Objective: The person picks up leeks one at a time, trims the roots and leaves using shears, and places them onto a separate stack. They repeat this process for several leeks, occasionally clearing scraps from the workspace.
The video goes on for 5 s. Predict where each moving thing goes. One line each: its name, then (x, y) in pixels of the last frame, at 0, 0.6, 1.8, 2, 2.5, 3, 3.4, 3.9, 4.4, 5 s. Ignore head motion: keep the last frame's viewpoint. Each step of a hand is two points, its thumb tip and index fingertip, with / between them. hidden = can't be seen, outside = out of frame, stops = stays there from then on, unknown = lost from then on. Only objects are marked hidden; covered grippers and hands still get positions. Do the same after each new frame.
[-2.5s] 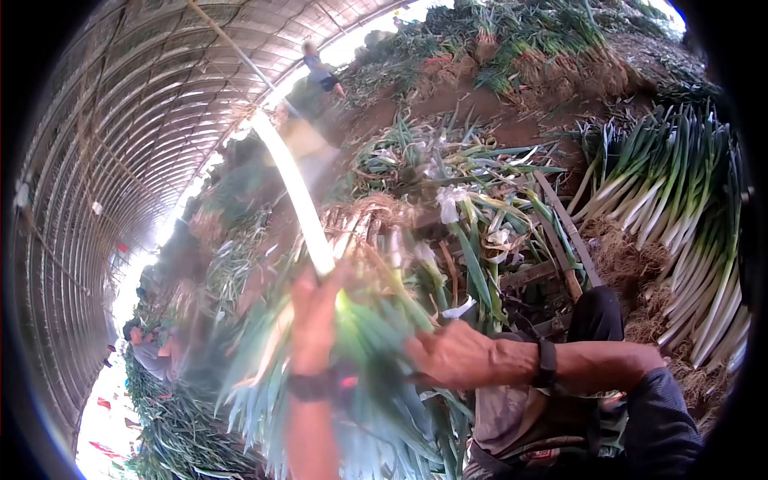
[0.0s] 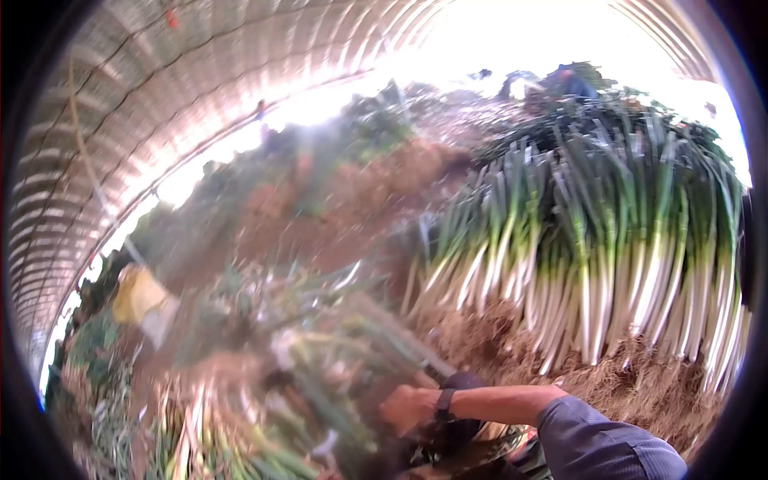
dark shears with hose: hidden hidden (283, 366) (251, 315) (325, 385) (345, 420) (345, 437) (337, 456) (331, 451) (307, 415)
bunch of leek leaf scraps: (314, 378) (314, 378) (282, 378) (231, 326) (242, 342) stops
thick leek with roots: hidden hidden hidden hidden hidden (286, 429) (301, 440) stops

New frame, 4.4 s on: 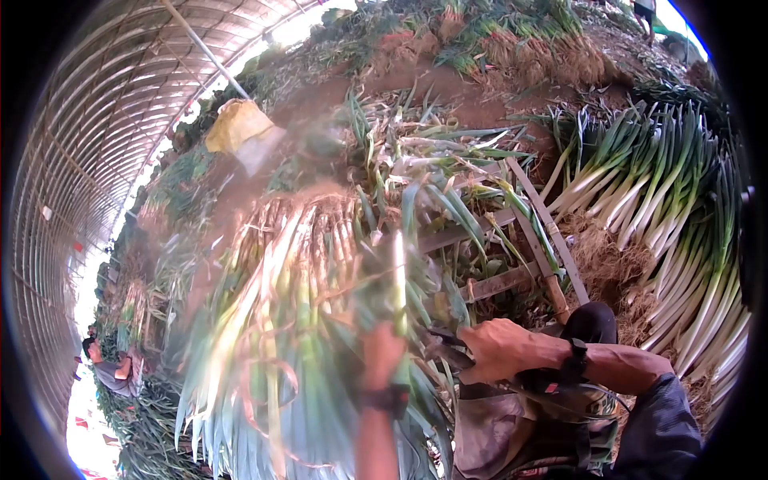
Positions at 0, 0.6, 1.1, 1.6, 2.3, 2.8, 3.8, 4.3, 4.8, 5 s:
dark shears with hose: (448, 348) (427, 287) (435, 296) (495, 325) hidden hidden hidden hidden hidden hidden
thick leek with roots: (401, 318) (401, 312) (398, 309) (411, 319) (429, 333) (424, 344) (435, 370) (449, 370) (492, 331) (501, 326)
left hand: (404, 337)/(392, 325) (409, 332)/(397, 321) (409, 328)/(396, 324) (421, 333)/(404, 328) (435, 353)/(422, 338) (426, 373)/(417, 365) (440, 382)/(425, 361) (402, 394)/(401, 373) (414, 403)/(412, 395) (433, 423)/(435, 414)
right hand: (466, 377)/(474, 347) (442, 315)/(430, 274) (455, 326)/(445, 293) (504, 358)/(518, 317) (455, 312)/(445, 298) (467, 194)/(462, 178) (479, 250)/(446, 239) (499, 231)/(499, 231) (571, 180)/(562, 174) (570, 184)/(564, 171)

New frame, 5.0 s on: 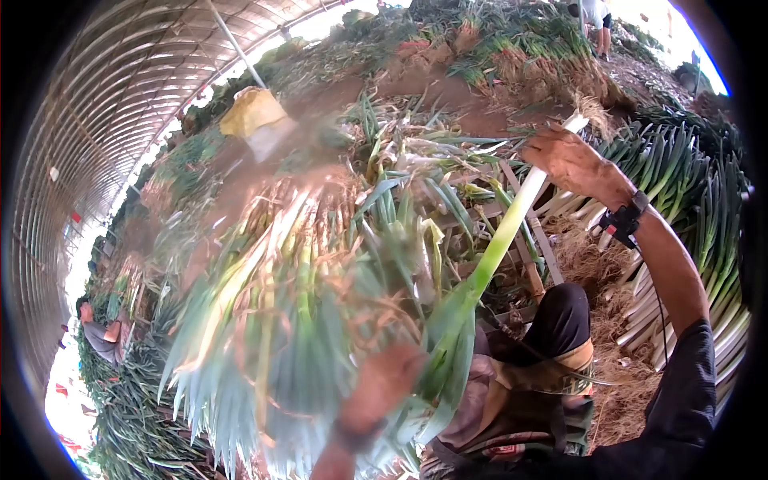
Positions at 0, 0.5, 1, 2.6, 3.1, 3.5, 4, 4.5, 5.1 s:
dark shears with hose: hidden hidden hidden hidden hidden hidden hidden (482, 308) (461, 269)
thick leek with roots: (478, 282) (469, 314) (460, 344) (515, 256) (598, 104) (672, 195) (710, 249) hidden hidden
left hand: (412, 364)/(415, 354) (447, 415)/(462, 399) (491, 417)/(498, 398) (441, 396)/(437, 362) (389, 362)/(380, 341) (392, 380)/(383, 361) (409, 374)/(397, 355) (406, 372)/(398, 355) (268, 259)/(243, 250)
right hand: (537, 166)/(533, 156) (513, 196)/(509, 191) (485, 222)/(473, 215) (591, 129)/(567, 107) (639, 171)/(627, 149) (641, 204)/(640, 189) (504, 316)/(516, 291) (498, 311)/(496, 295) (472, 295)/(476, 271)

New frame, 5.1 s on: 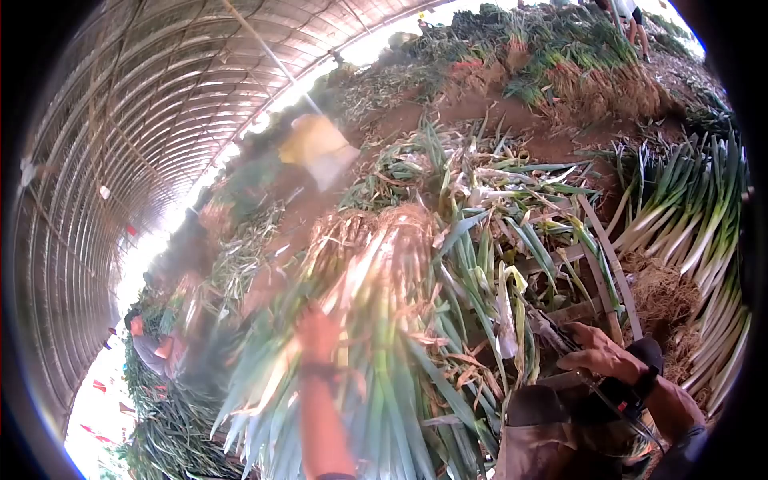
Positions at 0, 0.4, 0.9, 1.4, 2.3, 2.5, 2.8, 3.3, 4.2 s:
dark shears with hose: (554, 336) (553, 316) (551, 314) (554, 322) (518, 384) (503, 383) (479, 413) (464, 418) (464, 338)
bunch of unpeeled leeks: (318, 322) (336, 303) (373, 295) (486, 320) (475, 369) stops
leek with green leaves: hidden hidden hidden hidden (415, 346) (406, 357) (404, 368) (398, 374) (414, 351)
left hand: (342, 313)/(314, 301) (352, 305)/(321, 291) (370, 311)/(361, 315) (456, 334)/(449, 336) (358, 326)/(346, 314) (388, 367)/(374, 353) (403, 381)/(393, 369) (390, 374)/(387, 364) (410, 375)/(404, 358)
right hand: (565, 367)/(567, 335) (565, 345)/(558, 309) (566, 344)/(558, 311) (563, 348)/(560, 315) (541, 411)/(520, 382) (531, 427)/(497, 401) (499, 446)/(475, 400) (475, 441)/(460, 395) (463, 361)/(461, 331)

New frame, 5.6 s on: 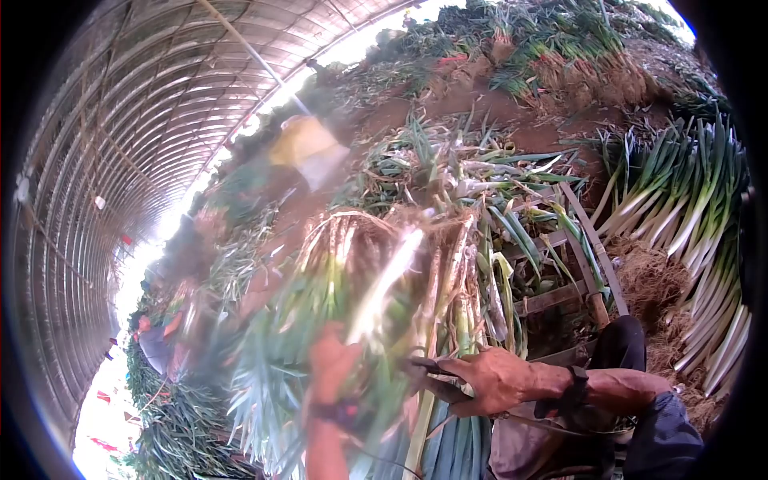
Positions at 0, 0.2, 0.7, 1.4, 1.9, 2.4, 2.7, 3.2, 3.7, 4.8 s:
dark shears with hose: (436, 378) (439, 372) (417, 407) (421, 319) (465, 358) (468, 372) (468, 363) (466, 364) (456, 304) (481, 369)
leek with green leaves: (354, 338) (355, 349) (351, 366) (366, 332) (337, 335) (359, 350) stops
left hand: (358, 345)/(338, 328) (357, 354)/(342, 339) (332, 366)/(332, 348) (371, 350)/(359, 345) (344, 351)/(333, 338) (421, 365)/(408, 351) (409, 362)/(404, 349) (404, 359)/(403, 357) (431, 352)/(409, 315) (410, 366)/(395, 355)
right hand: (477, 408)/(447, 381) (514, 398)/(470, 382) (436, 427)/(412, 407) (436, 338)/(418, 323) (586, 367)/(527, 363) (471, 387)/(456, 355) (474, 382)/(463, 356) (469, 376)/(464, 356) (473, 321)/(458, 301) (499, 389)/(473, 364)

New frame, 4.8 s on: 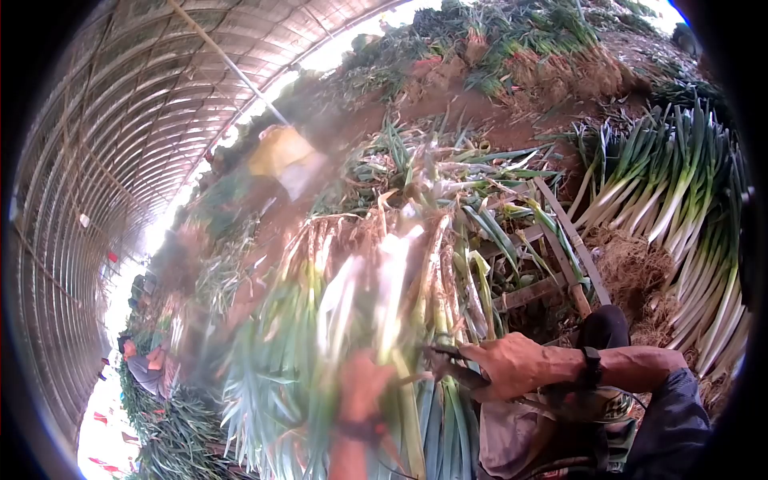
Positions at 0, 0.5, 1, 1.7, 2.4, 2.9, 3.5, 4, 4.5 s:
dark shears with hose: (456, 366) (458, 363) (441, 383) (432, 394) (427, 341) (423, 377) (424, 318) (426, 315) (435, 344)
leek with green leaves: (382, 348) (309, 345) (328, 338) stops
leek with green leaves: hidden (389, 345) (384, 342) (376, 355) (377, 349) (376, 349) (378, 342) (380, 338) (344, 338)
left hand: (390, 367)/(375, 357) (318, 363)/(307, 348) (392, 362)/(384, 347) (382, 372)/(371, 364) (380, 374)/(373, 363) (379, 367)/(367, 356) (383, 367)/(372, 360) (386, 363)/(374, 361) (355, 352)/(337, 346)
right hand: (475, 384)/(448, 361) (475, 387)/(449, 345) (455, 404)/(430, 379) (448, 415)/(427, 382) (440, 364)/(421, 338) (440, 390)/(425, 370) (440, 335)/(421, 323) (444, 332)/(424, 316) (449, 353)/(429, 339)

